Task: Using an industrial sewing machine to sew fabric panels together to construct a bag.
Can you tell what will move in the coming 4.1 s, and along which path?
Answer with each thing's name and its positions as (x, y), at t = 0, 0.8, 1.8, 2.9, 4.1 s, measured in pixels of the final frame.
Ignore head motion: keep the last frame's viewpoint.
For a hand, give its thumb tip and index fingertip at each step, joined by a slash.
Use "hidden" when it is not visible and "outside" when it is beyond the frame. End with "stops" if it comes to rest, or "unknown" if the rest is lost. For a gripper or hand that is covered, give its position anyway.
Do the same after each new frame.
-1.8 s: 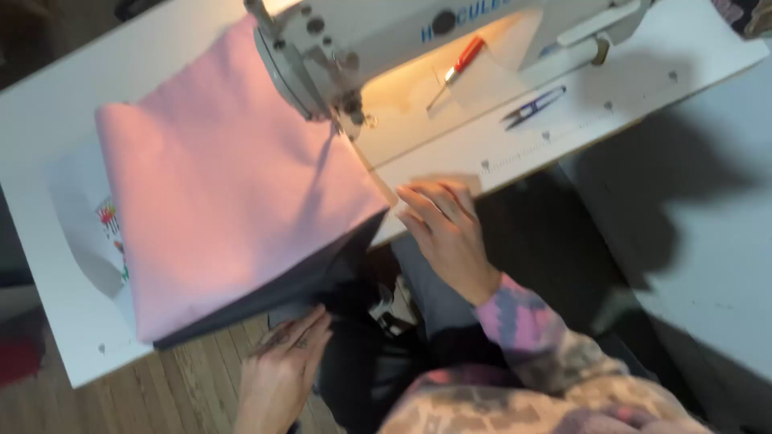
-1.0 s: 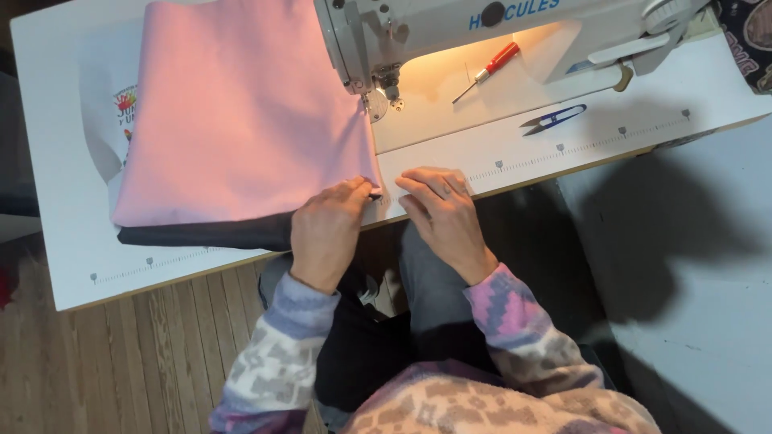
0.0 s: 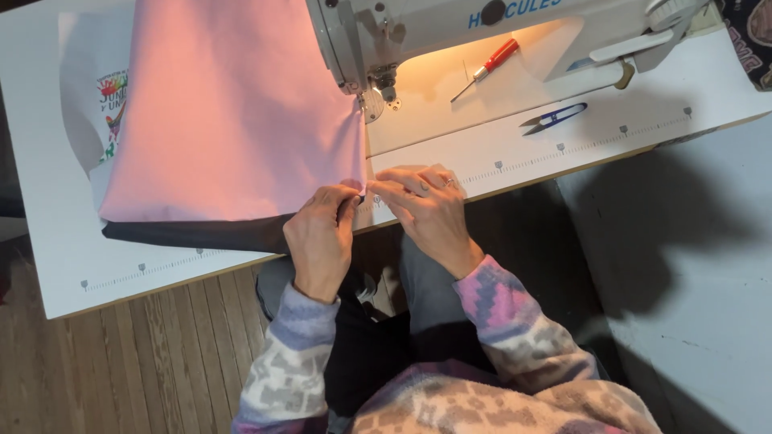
pink and black fabric bag with printed white panel: (232, 121) (227, 129) (233, 143) (230, 141) (228, 134)
left hand: (353, 200)/(352, 194) (356, 207)/(373, 178) (365, 187)/(367, 148) (347, 186)/(355, 146) (345, 172)/(356, 135)
right hand: (384, 196)/(372, 184) (387, 220)/(375, 202) (398, 207)/(382, 197) (396, 205)/(374, 193) (396, 196)/(376, 177)

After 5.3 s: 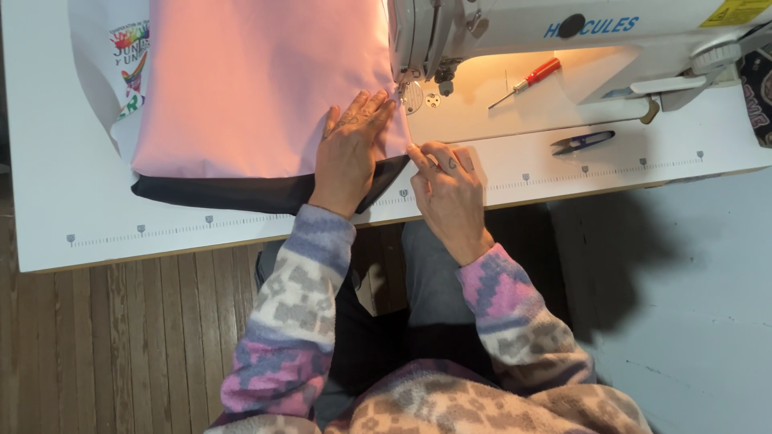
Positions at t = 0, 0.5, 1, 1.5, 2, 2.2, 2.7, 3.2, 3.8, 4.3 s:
pink and black fabric bag with printed white panel: (265, 82) (267, 80) (264, 74) (263, 67) (261, 61) (261, 61) (261, 57) (261, 50) stops
left hand: (374, 137)/(392, 98) (368, 137)/(391, 96) (368, 124)/(388, 87) (375, 108)/(388, 81) (382, 100)/(385, 74) (380, 99)/(385, 72) (377, 97)/(385, 73) (377, 90)/(387, 64) (377, 85)/(389, 67) (370, 89)/(389, 63)
right hand: (423, 172)/(410, 148) (424, 170)/(411, 146) (422, 164)/(408, 136) (421, 156)/(408, 126) (421, 148)/(406, 117) (421, 150)/(406, 117) (421, 148)/(407, 116) (423, 140)/(409, 113) (545, 148)/(561, 112) (590, 129)/(660, 89)

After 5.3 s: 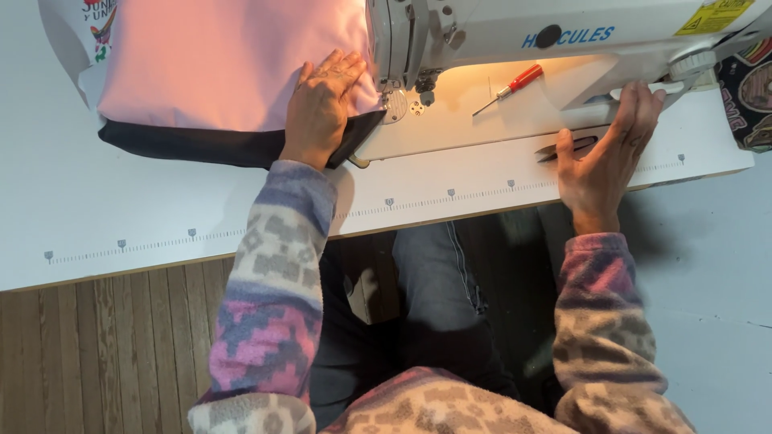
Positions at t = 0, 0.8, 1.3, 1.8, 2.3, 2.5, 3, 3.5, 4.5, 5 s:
pink and black fabric bag with printed white panel: (235, 54) (229, 64) (227, 64) (222, 63) (220, 64) (221, 66) (222, 62) (220, 64) (226, 59) (226, 64)
sewing machine reverse lever: (648, 90) (648, 90) (648, 90) (648, 90) (648, 90) (647, 87) (623, 104) (621, 103) (621, 100) (647, 79)
left hand: (351, 78)/(363, 60) (373, 99)/(356, 68) (373, 101)/(354, 70) (339, 96)/(351, 66) (338, 97)/(349, 64) (339, 98)/(350, 65) (340, 92)/(350, 64) (341, 96)/(350, 66) (343, 101)/(354, 72) (343, 101)/(352, 73)
right hand: (562, 130)/(628, 91) (562, 130)/(625, 89) (562, 130)/(626, 88) (562, 129)/(625, 88) (562, 129)/(625, 88) (572, 131)/(623, 90) (598, 132)/(599, 106) (597, 132)/(600, 104) (596, 131)/(600, 102) (589, 121)/(631, 77)

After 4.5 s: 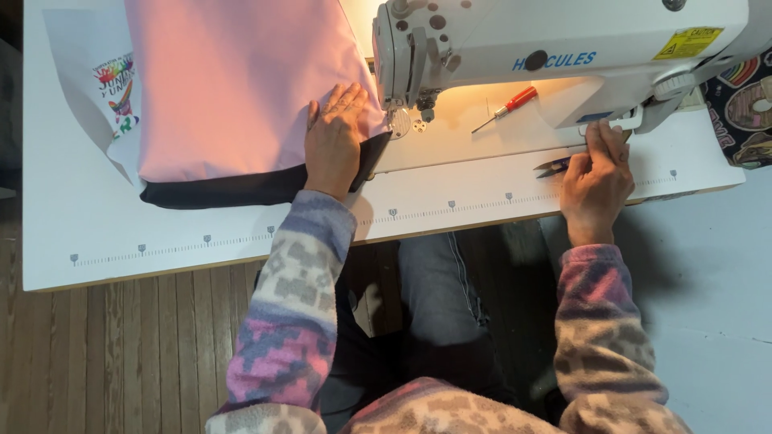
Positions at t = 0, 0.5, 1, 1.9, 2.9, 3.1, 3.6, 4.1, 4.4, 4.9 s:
pink and black fabric bag with printed white panel: (247, 82) (247, 86) (248, 99) (237, 129) (105, 226) (90, 222) (87, 218) (85, 214) (98, 216) (123, 237)
sewing machine reverse lever: (612, 124) (634, 105) (622, 119) stops
left hand: (353, 121)/(364, 94) (353, 121)/(361, 96) (361, 139)/(364, 108) (359, 149)/(354, 116) (256, 239)/(224, 205) (279, 269)/(207, 213) (242, 250)/(243, 197) (244, 242)/(247, 193) (261, 237)/(241, 194) (248, 226)/(223, 190)
right hand: (589, 152)/(592, 125) (582, 143)/(620, 103) (573, 156)/(615, 122) (584, 149)/(622, 119) (423, 213)/(420, 187) (320, 242)/(304, 205) (264, 205)/(277, 224) (266, 165)/(279, 190) (263, 191)/(257, 194) (284, 303)/(289, 286)

